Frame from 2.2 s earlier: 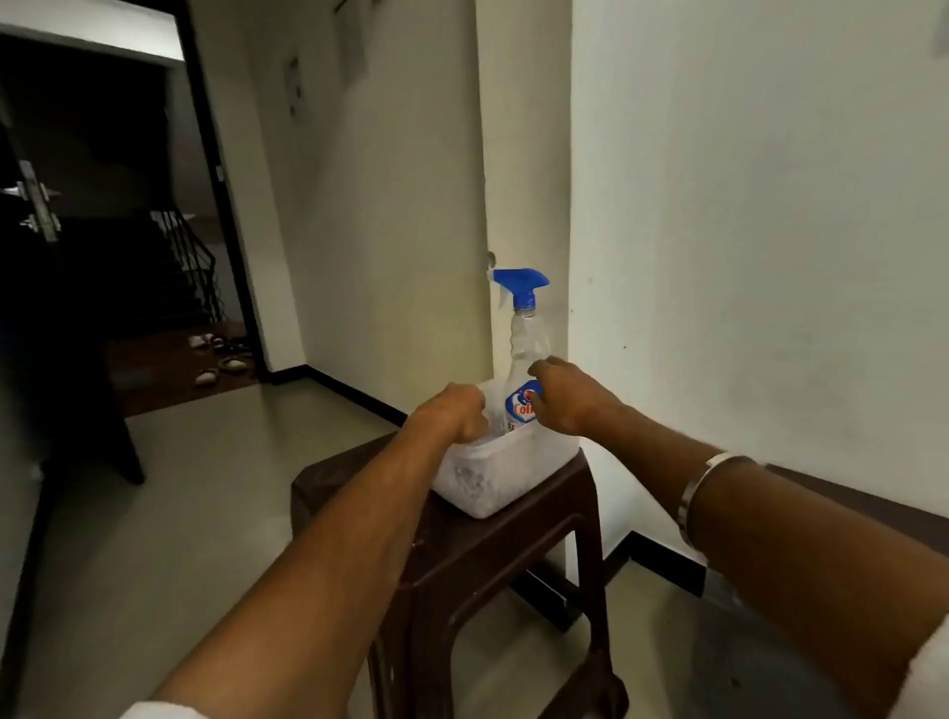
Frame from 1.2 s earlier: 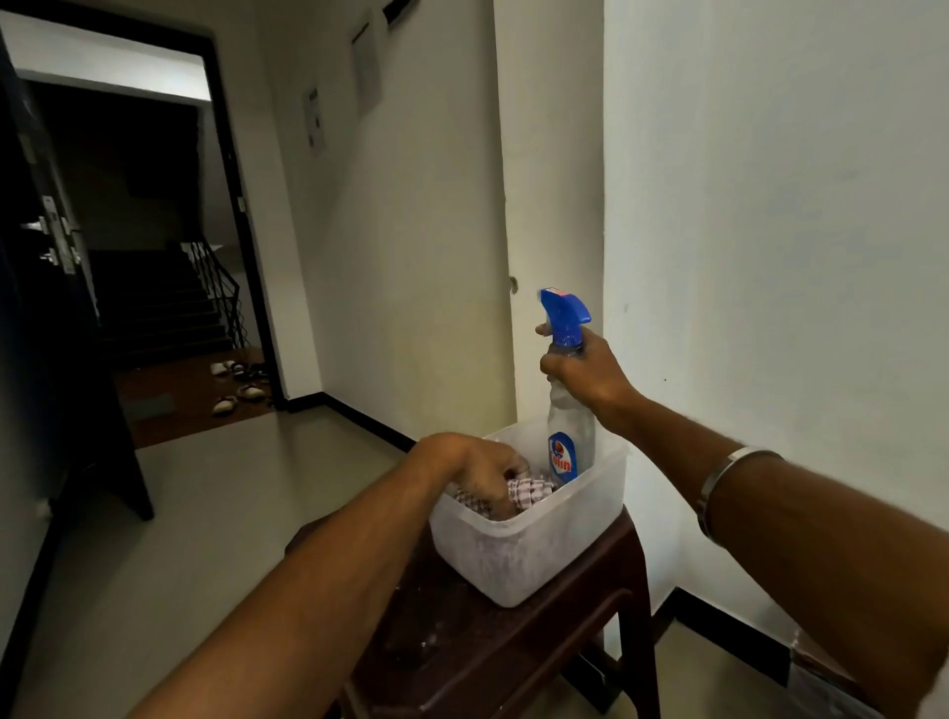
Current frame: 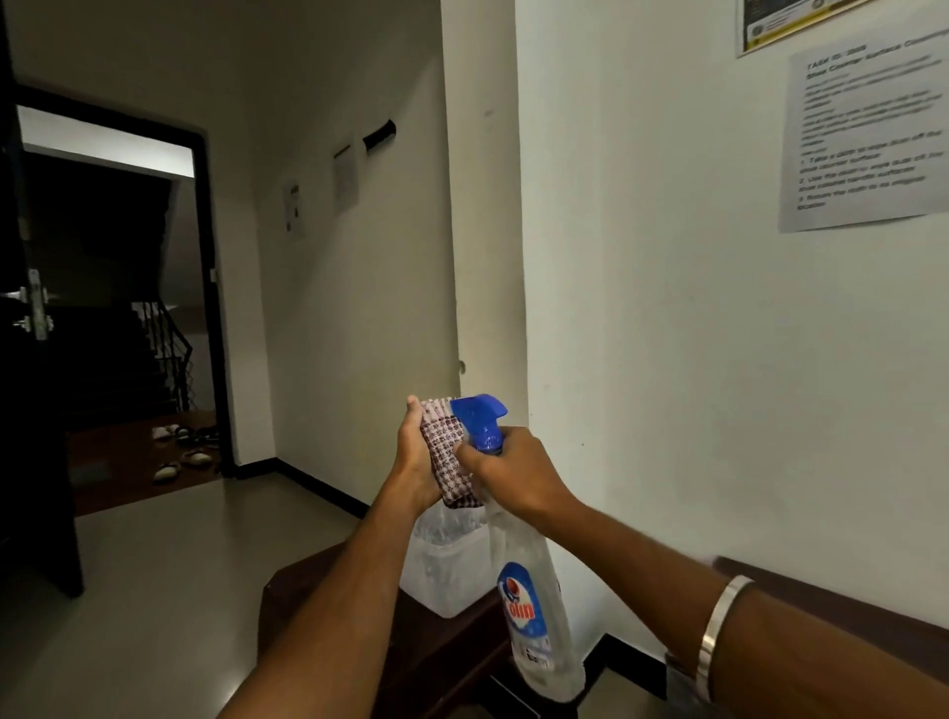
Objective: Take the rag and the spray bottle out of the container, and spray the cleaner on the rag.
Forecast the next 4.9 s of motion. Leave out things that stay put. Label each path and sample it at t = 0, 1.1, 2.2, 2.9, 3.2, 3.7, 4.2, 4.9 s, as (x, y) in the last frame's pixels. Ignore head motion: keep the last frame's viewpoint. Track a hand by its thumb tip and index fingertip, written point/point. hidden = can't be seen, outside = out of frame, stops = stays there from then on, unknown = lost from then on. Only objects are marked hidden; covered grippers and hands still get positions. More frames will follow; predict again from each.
clear spray bottle with blue trigger: (520, 563) (556, 602) (592, 626) (582, 604) (586, 609) (593, 652) (575, 625) (529, 470)
checkered rag: (446, 452) (464, 453) (476, 448) (480, 462) (476, 464) (471, 458) (467, 466) (431, 451)
left hand: (415, 398)/(470, 416) (436, 401)/(487, 420) (434, 394)/(490, 411) (445, 407)/(490, 425) (439, 409)/(489, 427) (429, 404)/(483, 420) (426, 413)/(477, 427) (388, 401)/(440, 417)
right hand: (456, 441)/(465, 448) (489, 482)/(500, 487) (519, 504)/(530, 505) (521, 481)/(532, 486) (524, 487)/(532, 492) (522, 531)/(531, 530) (509, 509)/(520, 516) (477, 390)/(486, 395)

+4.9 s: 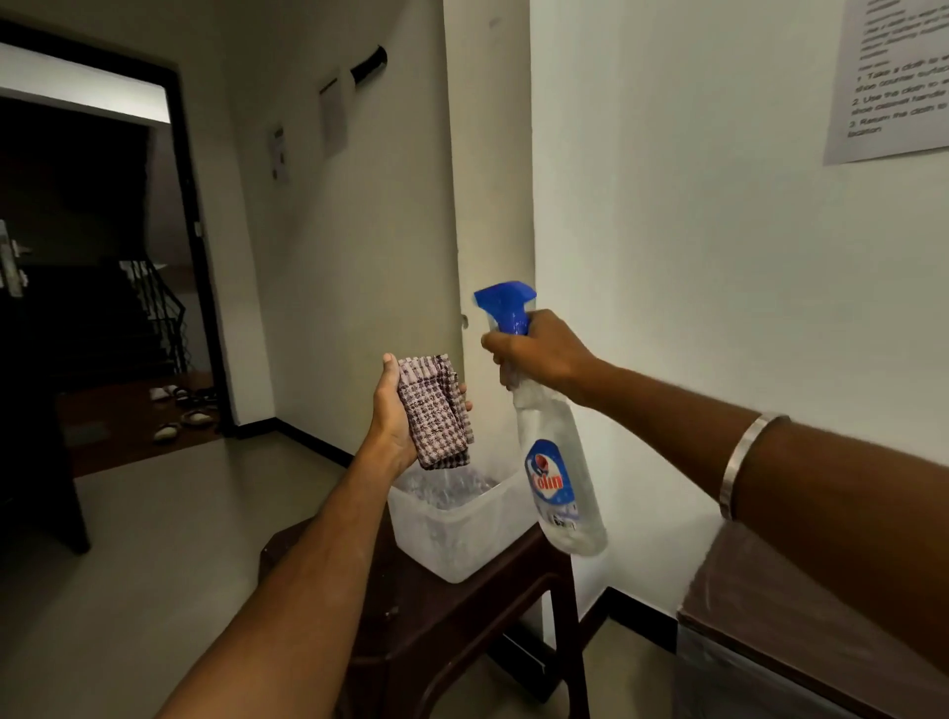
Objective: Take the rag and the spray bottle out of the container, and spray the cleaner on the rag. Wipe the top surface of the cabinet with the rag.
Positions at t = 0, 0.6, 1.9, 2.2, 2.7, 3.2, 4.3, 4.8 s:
clear spray bottle with blue trigger: (544, 430) (488, 379) (500, 429) (499, 413) (499, 413) (499, 413) hidden hidden
checkered rag: (434, 411) (428, 441) (441, 437) (470, 445) (591, 459) (848, 519) outside outside
left hand: (386, 355)/(443, 374) (398, 388)/(442, 413) (419, 379)/(455, 401) (465, 387)/(487, 399) (572, 393)/(610, 400) (843, 433)/(874, 460) outside outside
right hand: (487, 342)/(496, 348) (450, 297)/(459, 314) (489, 382)/(503, 376) (469, 409)/(474, 408) (580, 435)/(596, 418) (828, 480)/(813, 463) outside outside

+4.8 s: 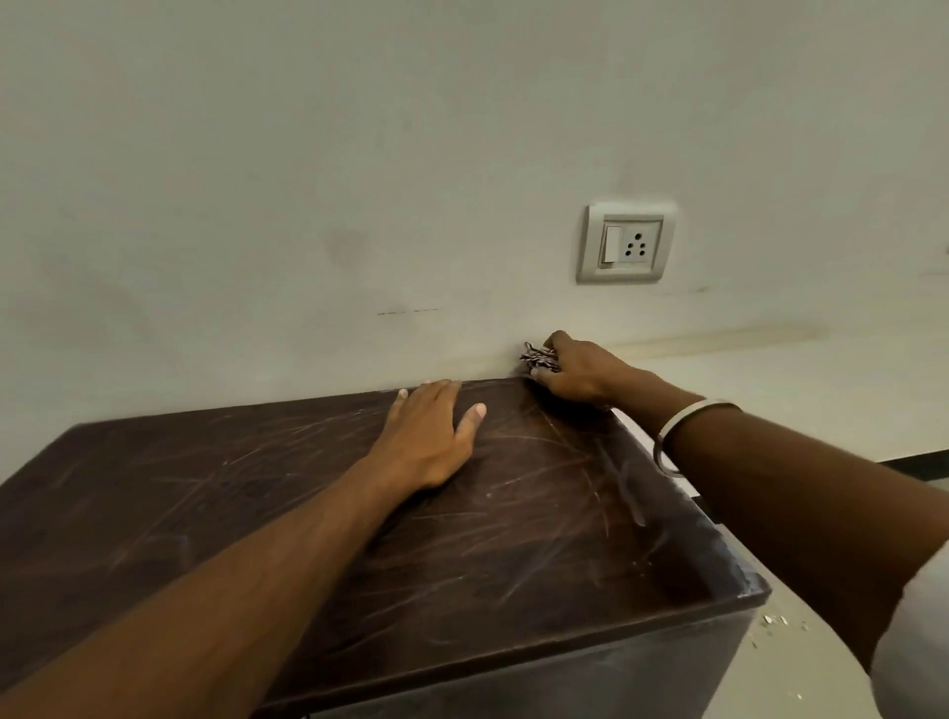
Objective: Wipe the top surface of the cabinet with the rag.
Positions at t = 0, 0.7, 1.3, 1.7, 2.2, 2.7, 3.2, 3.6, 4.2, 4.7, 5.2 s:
checkered rag: (540, 359) (532, 368) (515, 373) (497, 394) (539, 406) (563, 390) (529, 369) (540, 364) (512, 393) (565, 412) (598, 442)
left hand: (481, 405)/(458, 378) (472, 418)/(450, 389) (466, 423)/(444, 396) (414, 461)/(391, 421) (381, 520)/(347, 452) (358, 539)/(340, 451) (370, 538)/(345, 446) (359, 531)/(343, 450) (369, 527)/(347, 458) (369, 524)/(339, 457) (363, 538)/(333, 461)
right hand: (533, 373)/(549, 353) (531, 372)/(540, 353) (516, 377)/(523, 356) (492, 401)/(501, 376) (535, 411)/(547, 383) (557, 397)/(571, 372) (523, 375)/(537, 354) (533, 370)/(550, 351) (503, 399)/(520, 372) (559, 418)/(574, 387) (590, 451)/(605, 411)

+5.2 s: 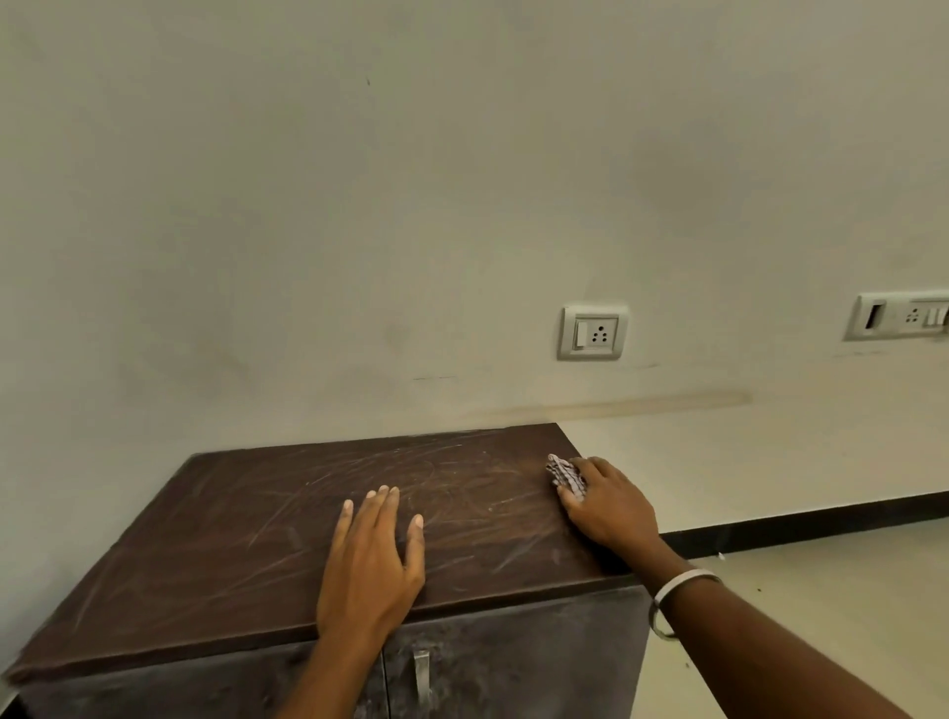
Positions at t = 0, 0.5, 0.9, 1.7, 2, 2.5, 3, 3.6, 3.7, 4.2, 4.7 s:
checkered rag: (565, 476) (538, 498) (574, 497) (587, 517) (504, 528) (553, 524) (494, 530) (480, 504) (478, 504) (482, 486) (513, 468)
left hand: (419, 519)/(393, 479) (407, 518)/(390, 482) (400, 526)/(386, 484) (399, 526)/(385, 487) (397, 526)/(385, 487) (358, 531)/(349, 491) stops
right hand: (558, 481)/(571, 454) (532, 505)/(542, 470) (568, 504)/(583, 474) (581, 526)/(597, 497) (499, 542)/(519, 504) (549, 533)/(569, 496) (490, 542)/(504, 501) (483, 519)/(488, 476) (480, 518)/(484, 478) (487, 500)/(490, 459) (514, 476)/(515, 449)

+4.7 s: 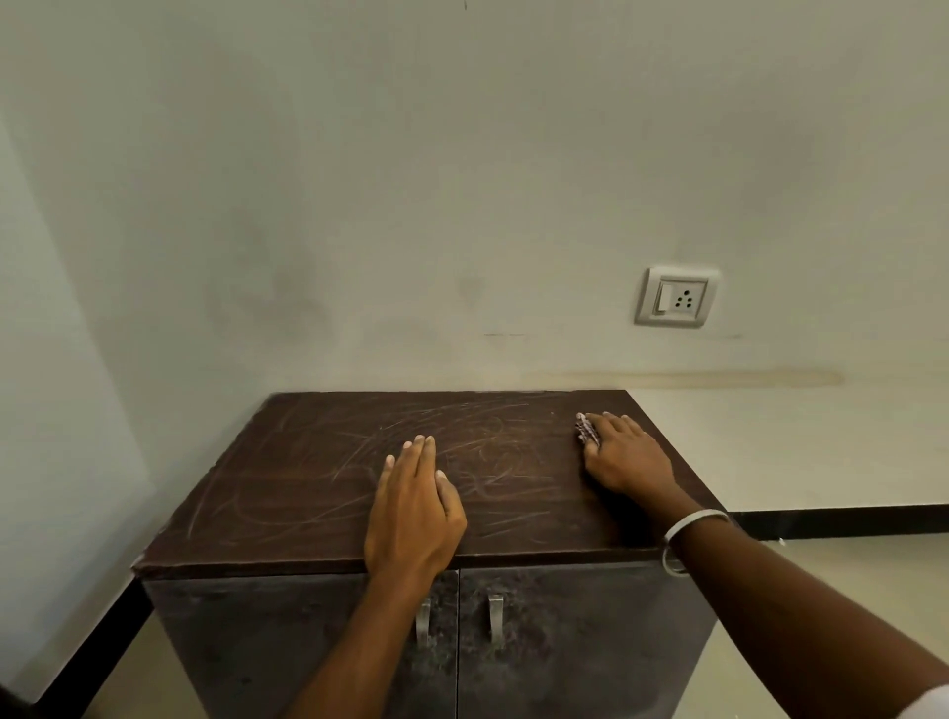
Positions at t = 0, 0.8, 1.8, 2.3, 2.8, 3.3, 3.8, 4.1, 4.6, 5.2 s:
checkered rag: (586, 430) (593, 415) (577, 401) (541, 387) (506, 386) (520, 388) (438, 400) (468, 399) (458, 409) (551, 414)
left hand: (443, 472)/(426, 433) (441, 472)/(427, 430) (442, 472)/(428, 430) (440, 472)/(428, 427) (442, 471)/(429, 427) (436, 473)/(426, 425) (345, 481)/(337, 439) (349, 482)/(340, 440) (352, 485)/(340, 448) (351, 486)/(339, 451)
right hand: (588, 438)/(588, 412) (593, 423)/(597, 402) (577, 408)/(579, 388) (543, 394)/(548, 385) (508, 404)/(514, 383) (518, 399)/(528, 377) (433, 411)/(443, 384) (465, 408)/(473, 384) (453, 421)/(465, 394) (551, 427)/(558, 399)

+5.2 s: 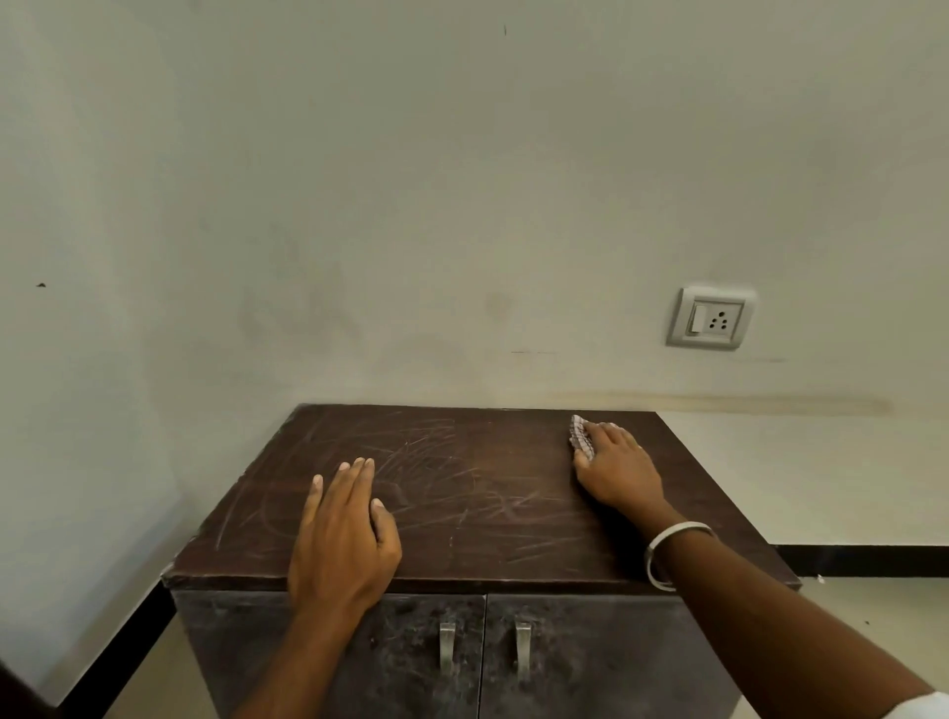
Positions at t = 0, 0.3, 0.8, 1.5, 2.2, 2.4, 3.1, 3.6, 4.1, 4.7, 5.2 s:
checkered rag: (580, 436) (530, 443) (547, 458) (497, 489) (689, 499) (644, 503) (546, 513) (662, 521) (427, 515) (383, 512) (460, 486)
left hand: (379, 503)/(366, 466) (378, 503)/(364, 465) (377, 505)/(363, 465) (377, 505)/(363, 466) (376, 507)/(360, 469) (375, 506)/(361, 469) (376, 504)/(361, 464) (332, 509)/(321, 470) (283, 504)/(271, 467) stops
right hand: (580, 449)/(587, 420) (525, 457)/(536, 425) (548, 471)/(552, 436) (492, 510)/(501, 464) (684, 517)/(696, 474) (641, 519)/(653, 477) (545, 538)/(552, 490) (656, 536)/(675, 493) (406, 543)/(437, 487) (371, 541)/(395, 485) (445, 507)/(472, 462)

